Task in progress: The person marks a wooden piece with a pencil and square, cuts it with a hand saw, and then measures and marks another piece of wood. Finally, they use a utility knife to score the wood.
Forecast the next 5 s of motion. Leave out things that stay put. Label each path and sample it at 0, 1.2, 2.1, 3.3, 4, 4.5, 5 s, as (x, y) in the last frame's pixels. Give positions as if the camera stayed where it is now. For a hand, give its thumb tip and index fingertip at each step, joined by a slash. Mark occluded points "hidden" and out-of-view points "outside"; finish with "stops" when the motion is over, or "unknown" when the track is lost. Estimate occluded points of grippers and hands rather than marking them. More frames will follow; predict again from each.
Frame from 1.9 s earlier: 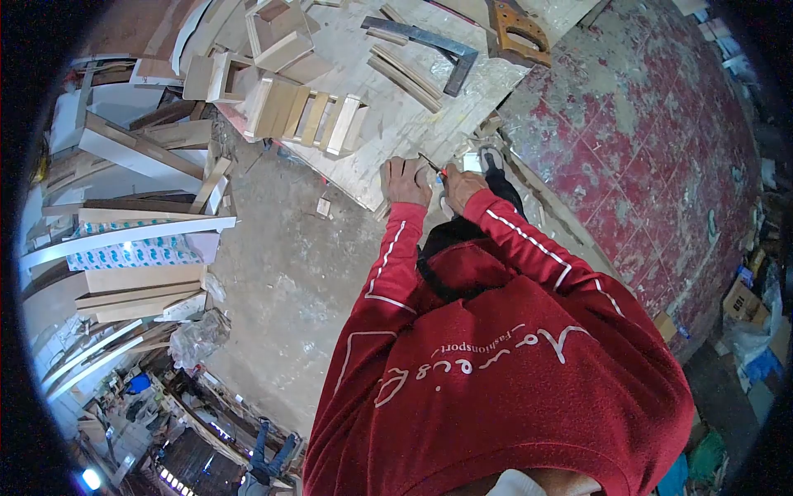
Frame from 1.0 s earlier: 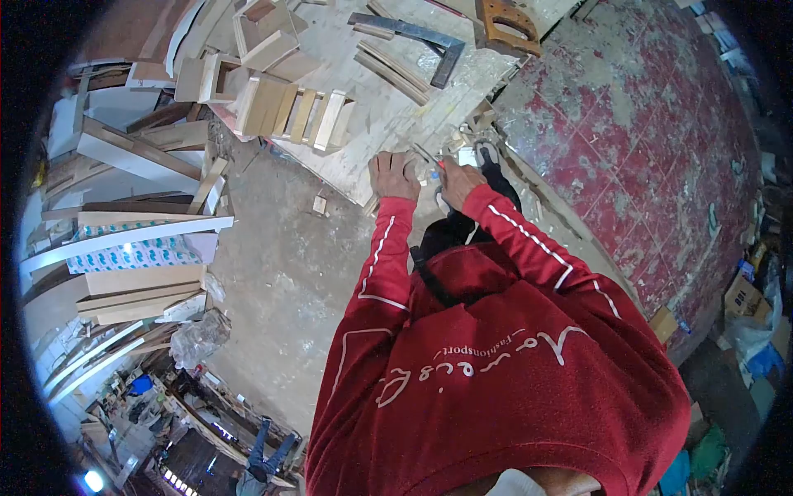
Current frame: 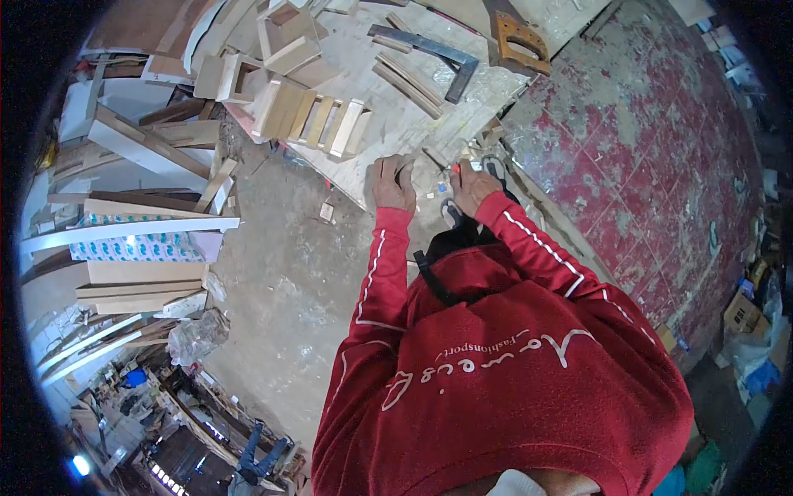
red utility knife: (449, 166) (442, 150) stops
metal try square: (437, 48) (431, 48) (408, 65) (402, 63) (395, 70) (420, 53) (456, 35)
short wood strip: (403, 169) (390, 114) (445, 117) (445, 120) (444, 116) (438, 147) (388, 68)
left hand: (406, 165)/(403, 161) (393, 113)/(403, 123) (448, 94)/(449, 81) (451, 95)/(443, 78) (448, 93)/(452, 82) (433, 103)/(433, 94) (390, 63)/(379, 69)
right hand: (451, 179)/(462, 173) (452, 72)/(480, 56) (467, 77)/(470, 79) (475, 70)/(466, 70) (466, 77)/(458, 76) (478, 74)/(474, 75) (493, 58)/(494, 60)

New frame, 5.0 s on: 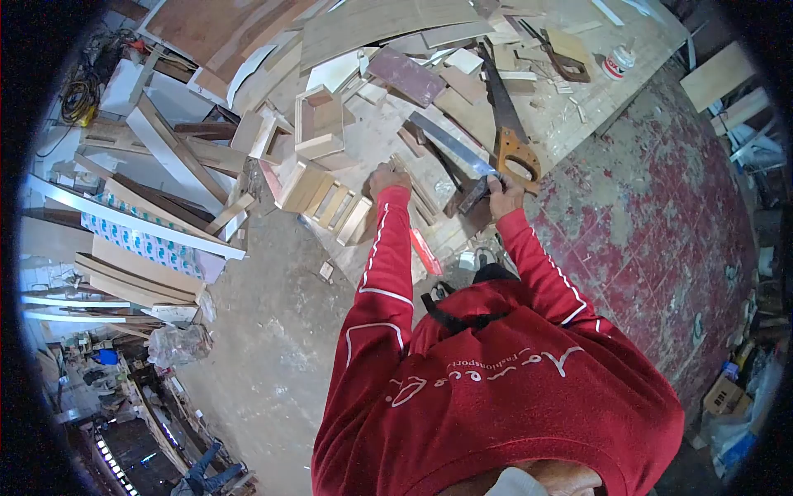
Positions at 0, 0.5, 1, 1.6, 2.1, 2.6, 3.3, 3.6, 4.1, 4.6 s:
metal try square: (461, 151) (448, 139) (445, 132) stops
short wood strip: (419, 190) (419, 190) (419, 190) (419, 190) (419, 190) (414, 171) stops
left hand: (401, 167)/(392, 170) (399, 187)/(390, 190) (416, 186)/(394, 189) (405, 190)/(391, 191) (421, 196)/(405, 198) (427, 188)/(403, 186) (422, 192)/(403, 198) (432, 183)/(418, 188) (433, 198)/(419, 198) (437, 196)/(420, 199)
right hand: (490, 178)/(491, 177) (472, 160)/(473, 160) (463, 157)/(475, 145) (440, 198)/(446, 189) (443, 212)/(445, 194) (445, 220)/(447, 194) (443, 198)/(446, 204) (445, 200)/(453, 202) (449, 201)/(462, 207) (443, 195)/(457, 188)

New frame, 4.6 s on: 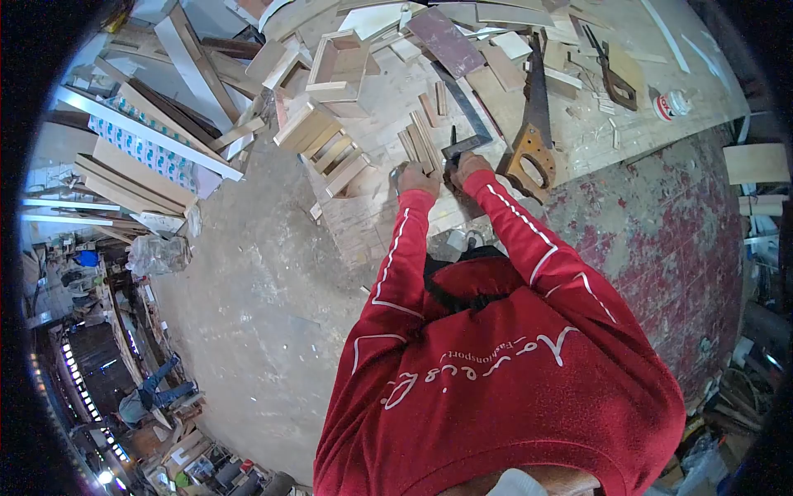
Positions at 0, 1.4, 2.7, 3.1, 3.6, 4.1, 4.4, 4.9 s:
black marking pen: (454, 140) (461, 144) (457, 144) (441, 151) (438, 151) (456, 140) stops
left hand: (440, 172)/(423, 170) (436, 176)/(422, 170) (431, 174)/(422, 170) (427, 176)/(415, 169) (429, 179)/(414, 162) (430, 181)/(424, 153) (429, 180)/(432, 149) (429, 177)/(432, 149)
right hand: (447, 173)/(464, 169) (441, 146)/(442, 146) (446, 142)/(444, 136) (430, 160)/(436, 143) (433, 154)/(438, 138) (450, 141)/(452, 132) (443, 135)/(440, 138) (443, 137)/(441, 137)

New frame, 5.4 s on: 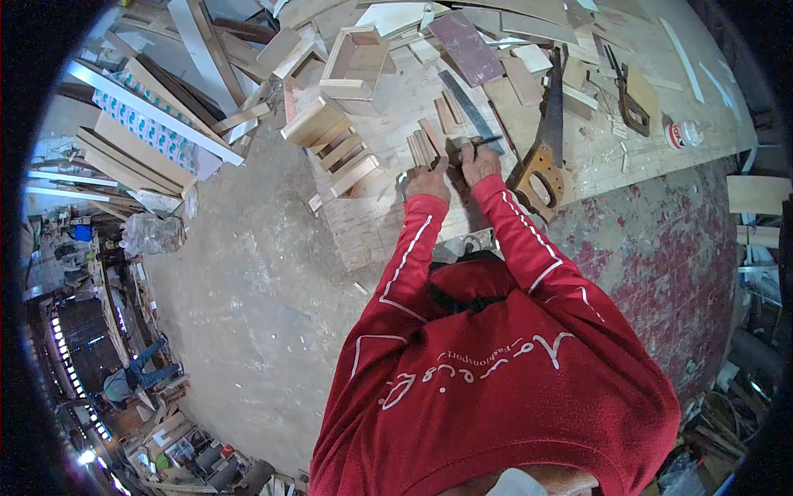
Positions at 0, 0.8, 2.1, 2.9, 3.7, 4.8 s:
black marking pen: (481, 143) (471, 152) (250, 166) hidden hidden hidden
long plywood strip: hidden hidden hidden (419, 56) (419, 56) (438, 61)
left hand: (436, 185)/(441, 160) (435, 192)/(435, 173) (233, 166)/(225, 150) (258, 35)/(265, 34) (340, 17)/(349, 22) (331, 28)/(334, 22)
right hand: (463, 142)/(465, 144) (455, 147)/(466, 152) (262, 144)/(265, 154) (348, 61)/(360, 64) (369, 47)/(372, 51) (411, 73)/(420, 73)

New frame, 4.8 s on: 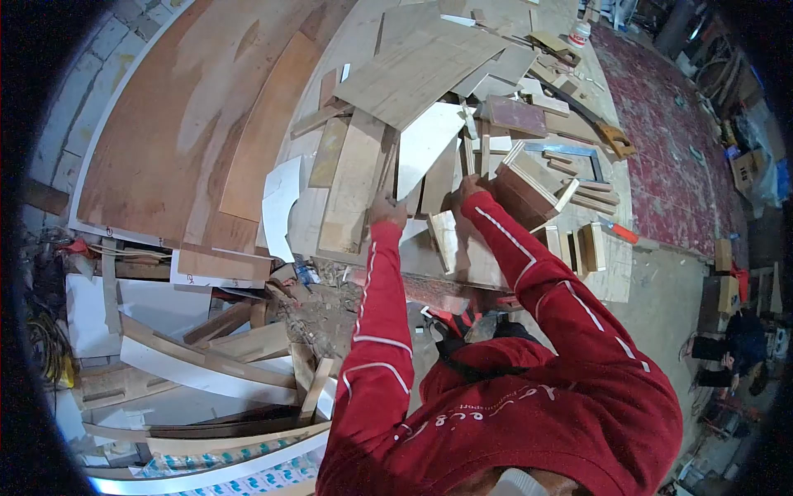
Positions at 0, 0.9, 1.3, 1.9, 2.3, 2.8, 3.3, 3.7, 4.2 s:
long plywood strip: (467, 156) (468, 141) (476, 150) (505, 172) (562, 215) (622, 310) (660, 323) (684, 216) (670, 170)
left hand: (404, 201)/(391, 196) (401, 201)/(394, 198) (402, 205)/(397, 198) (390, 204)/(382, 195) (568, 227)/(550, 216) (620, 298)/(612, 288) (658, 304)/(647, 302) (679, 211)/(676, 213) (659, 169)/(658, 174)
right hand: (452, 188)/(456, 180) (460, 160)/(482, 155) (477, 165)/(472, 176) (508, 232)/(502, 229) (592, 282)/(596, 270) (652, 293)/(642, 288) (671, 306)/(666, 296) (686, 237)/(679, 232) (674, 202)/(670, 200)

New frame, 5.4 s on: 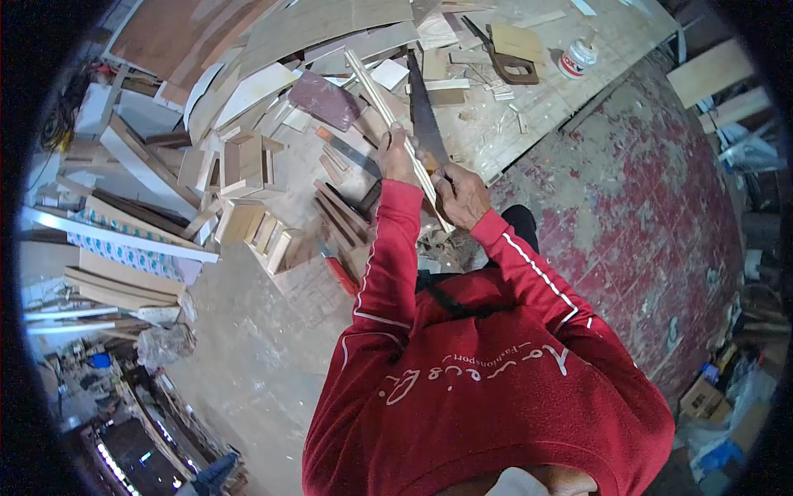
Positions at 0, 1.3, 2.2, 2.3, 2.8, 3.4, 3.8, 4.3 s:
short wood strip: (335, 221) (335, 221) (335, 221) (335, 221) (335, 221) (340, 224) (328, 220) (330, 197)
long plywood strip: (399, 139) (382, 152) (365, 149) (363, 151) (379, 138) (391, 127) (397, 132) (396, 104)
left hand: (396, 124)/(407, 134) (380, 140)/(393, 151) (349, 155)/(357, 158) (326, 182)/(316, 182) (323, 206)/(311, 206) (320, 202)/(304, 204) (303, 185)/(293, 173) (327, 198)/(320, 170)
right hand: (440, 179)/(440, 177) (414, 204)/(414, 203) (395, 212)/(394, 212) (393, 208)/(392, 208) (390, 199)/(384, 185) (391, 191)/(390, 171) (384, 188)/(393, 173) (355, 166)/(365, 143)

